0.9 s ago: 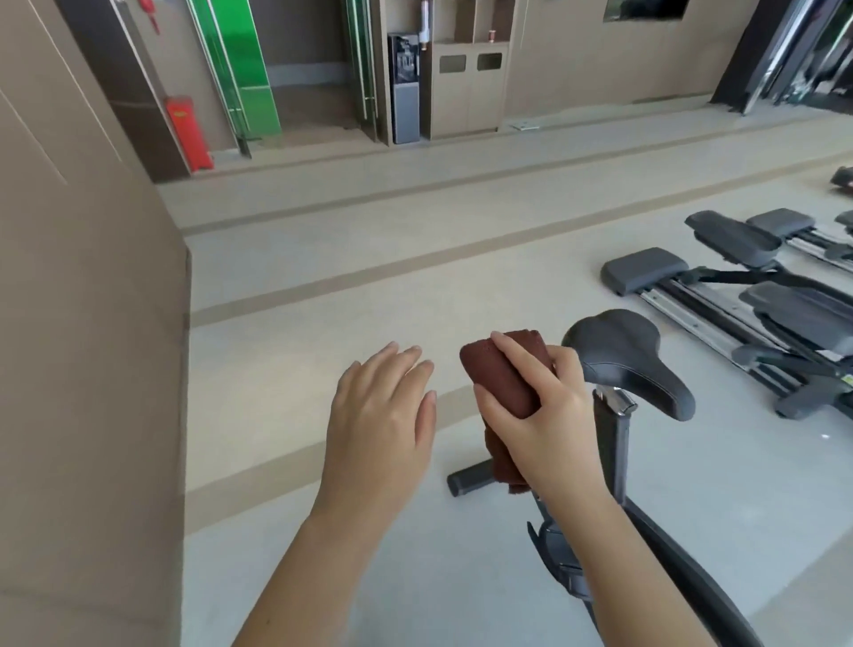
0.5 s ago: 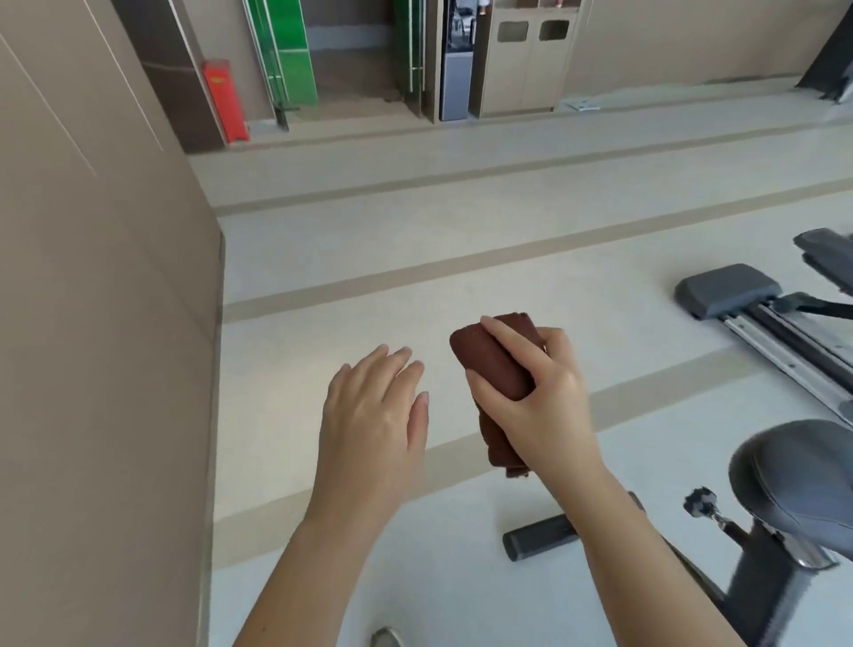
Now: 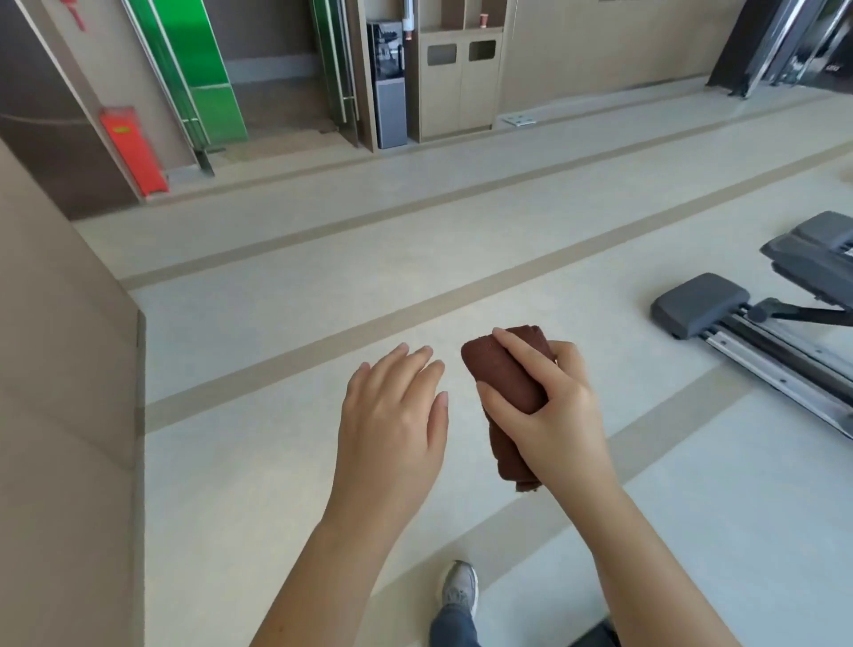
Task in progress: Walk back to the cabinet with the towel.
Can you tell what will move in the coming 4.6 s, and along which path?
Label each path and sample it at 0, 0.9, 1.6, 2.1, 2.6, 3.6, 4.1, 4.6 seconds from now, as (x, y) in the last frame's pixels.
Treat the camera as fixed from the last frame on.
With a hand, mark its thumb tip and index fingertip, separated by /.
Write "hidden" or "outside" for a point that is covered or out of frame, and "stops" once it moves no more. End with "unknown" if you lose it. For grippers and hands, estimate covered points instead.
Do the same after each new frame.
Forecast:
folded brown towel: (512, 396) (481, 138) (523, 71) (516, 57) (490, 36) (467, 18) (441, 8) outside
left hand: (435, 391)/(434, 373) (454, 141)/(455, 138) (506, 72)/(507, 73) (501, 57)/(501, 57) (477, 35)/(477, 34) (454, 20)/(452, 18) (431, 13)/(430, 10) (420, 4)/(419, 1)
right hand: (480, 384)/(490, 328) (471, 136)/(474, 114) (516, 71)/(521, 54) (510, 55)/(514, 43) (485, 34)/(488, 24) (463, 16)/(464, 8) (437, 7)/outside outside

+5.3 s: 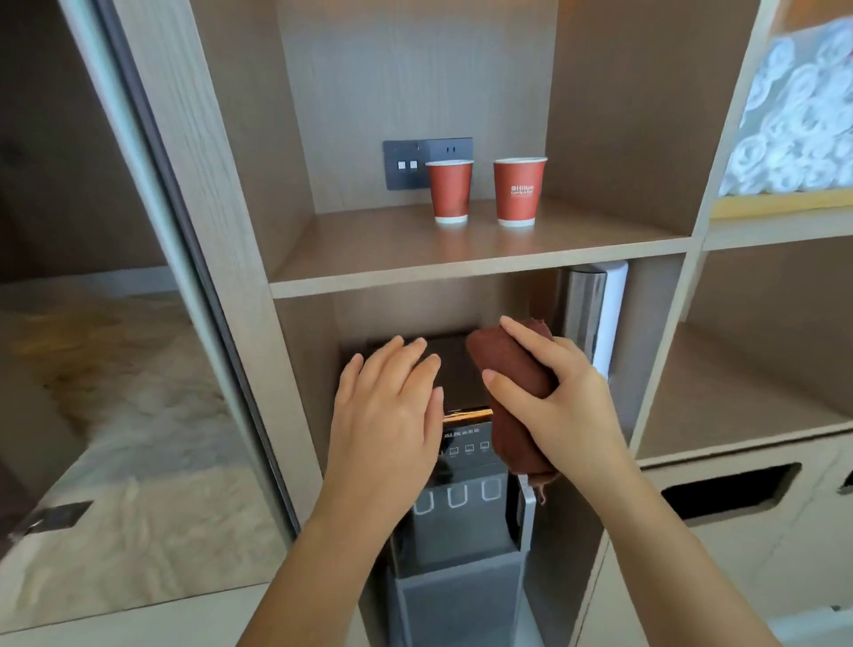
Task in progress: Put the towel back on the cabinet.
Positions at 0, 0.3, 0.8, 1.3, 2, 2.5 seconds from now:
folded brown towel: (517, 392) (491, 292) (431, 221) (425, 245) (430, 225) (347, 237)
left hand: (430, 396)/(431, 365) (417, 312)/(420, 290) (383, 254)/(382, 232) (385, 243)/(376, 237) (363, 246)/(351, 233) (296, 254)/(265, 215)
right hand: (484, 370)/(502, 306) (463, 273)/(477, 214) (407, 197)/(413, 159) (389, 217)/(400, 199) (431, 256)/(418, 191) (338, 257)/(340, 204)

